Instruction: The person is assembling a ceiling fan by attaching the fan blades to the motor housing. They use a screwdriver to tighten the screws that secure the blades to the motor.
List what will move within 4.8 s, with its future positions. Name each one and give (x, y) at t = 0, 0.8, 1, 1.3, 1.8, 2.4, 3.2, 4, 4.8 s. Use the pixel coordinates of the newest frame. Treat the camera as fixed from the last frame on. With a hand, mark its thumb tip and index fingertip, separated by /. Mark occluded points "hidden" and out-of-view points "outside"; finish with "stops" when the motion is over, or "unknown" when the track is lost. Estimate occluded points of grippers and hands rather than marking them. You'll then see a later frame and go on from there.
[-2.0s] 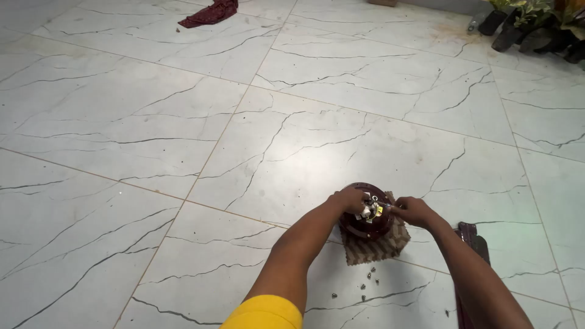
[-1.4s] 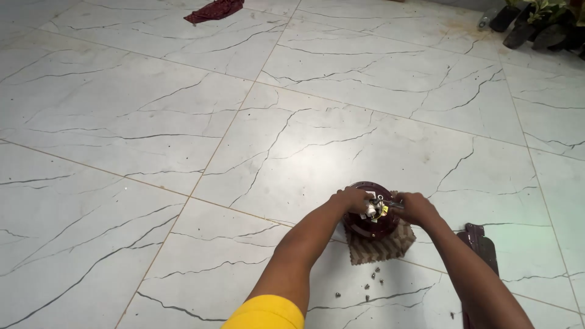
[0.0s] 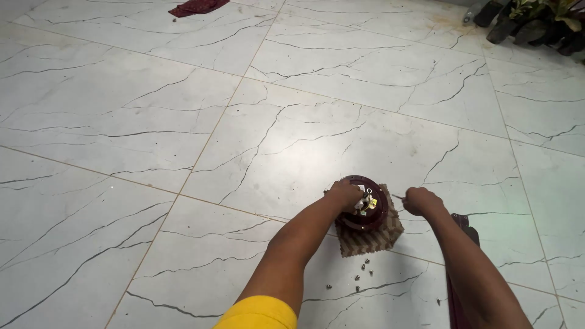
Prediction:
left hand: (354, 215)/(358, 198) (358, 237)/(359, 220) (355, 238)/(354, 222) (358, 238)/(362, 220) (366, 209)/(364, 198) (387, 197)/(375, 189) (355, 214)/(353, 208) (387, 207)/(378, 197) (358, 236)/(360, 216)
right hand: (405, 203)/(409, 200) (397, 212)/(392, 208) (399, 212)/(393, 208) (395, 200)/(394, 196) (391, 203)/(394, 195) (397, 202)/(399, 196) (397, 205)/(398, 201) stops

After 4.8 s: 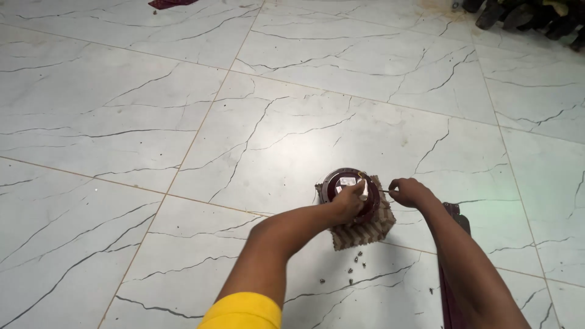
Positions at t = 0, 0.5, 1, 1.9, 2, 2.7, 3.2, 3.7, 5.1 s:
left hand: (351, 225)/(353, 206) (369, 188)/(343, 174) (374, 174)/(347, 170) (378, 173)/(363, 177) (381, 177)/(366, 176) (382, 228)/(364, 222) (358, 199)/(352, 187) (360, 193)/(357, 183) (366, 186)/(360, 186)
right hand: (392, 193)/(392, 190) (390, 189)/(390, 185) (389, 188)/(391, 181) (391, 194)/(394, 190) (390, 195)/(393, 192) (397, 199)/(399, 196) (387, 192)/(390, 194) (387, 200)/(385, 197) (379, 191)/(380, 187)

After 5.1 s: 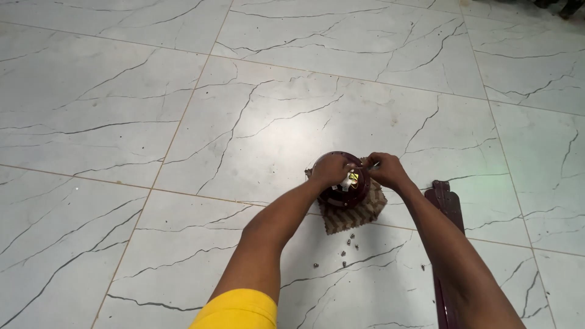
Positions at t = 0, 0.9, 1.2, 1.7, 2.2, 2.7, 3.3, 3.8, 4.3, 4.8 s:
screwdriver with blue handle and red cap: (369, 167) (367, 165) (363, 168) (365, 168) (359, 174) stops
right hand: (366, 171)/(367, 167) (362, 171)/(361, 165) (360, 168)/(362, 163) (362, 169)/(360, 165) (356, 176)/(356, 175) (361, 180)/(355, 174) (356, 178)/(355, 171) (362, 181)/(368, 180) (359, 182)/(370, 178) (359, 177)/(367, 175)

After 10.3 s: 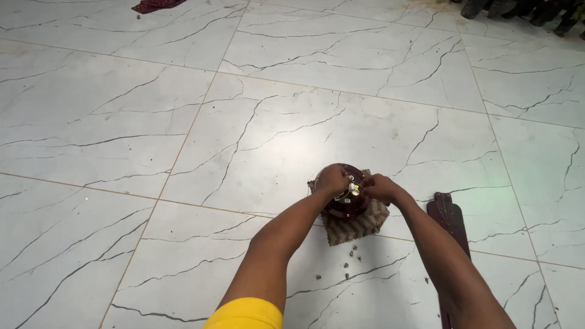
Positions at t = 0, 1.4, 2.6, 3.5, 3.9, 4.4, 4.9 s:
right hand: (366, 194)/(363, 190) (366, 186)/(367, 191) (364, 189)/(363, 175) (365, 189)/(364, 185) (366, 189)/(363, 176) (361, 193)/(359, 186) (363, 200)/(366, 191)

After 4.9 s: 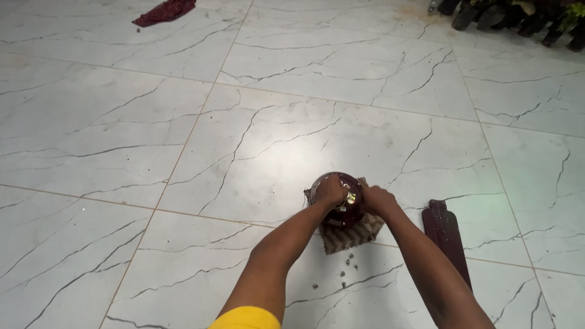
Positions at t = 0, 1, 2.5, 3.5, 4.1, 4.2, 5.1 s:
left hand: (349, 188)/(340, 189) (342, 196)/(343, 193) (325, 229)/(327, 219) (311, 229)/(326, 207) (371, 224)/(371, 217) (390, 228)/(390, 221) (408, 263)/(417, 248)
right hand: (362, 208)/(365, 199) (369, 219)/(368, 210) (374, 256)/(371, 246) (363, 246)/(363, 212) (395, 236)/(397, 208) (410, 235)/(414, 209) (429, 263)/(459, 245)

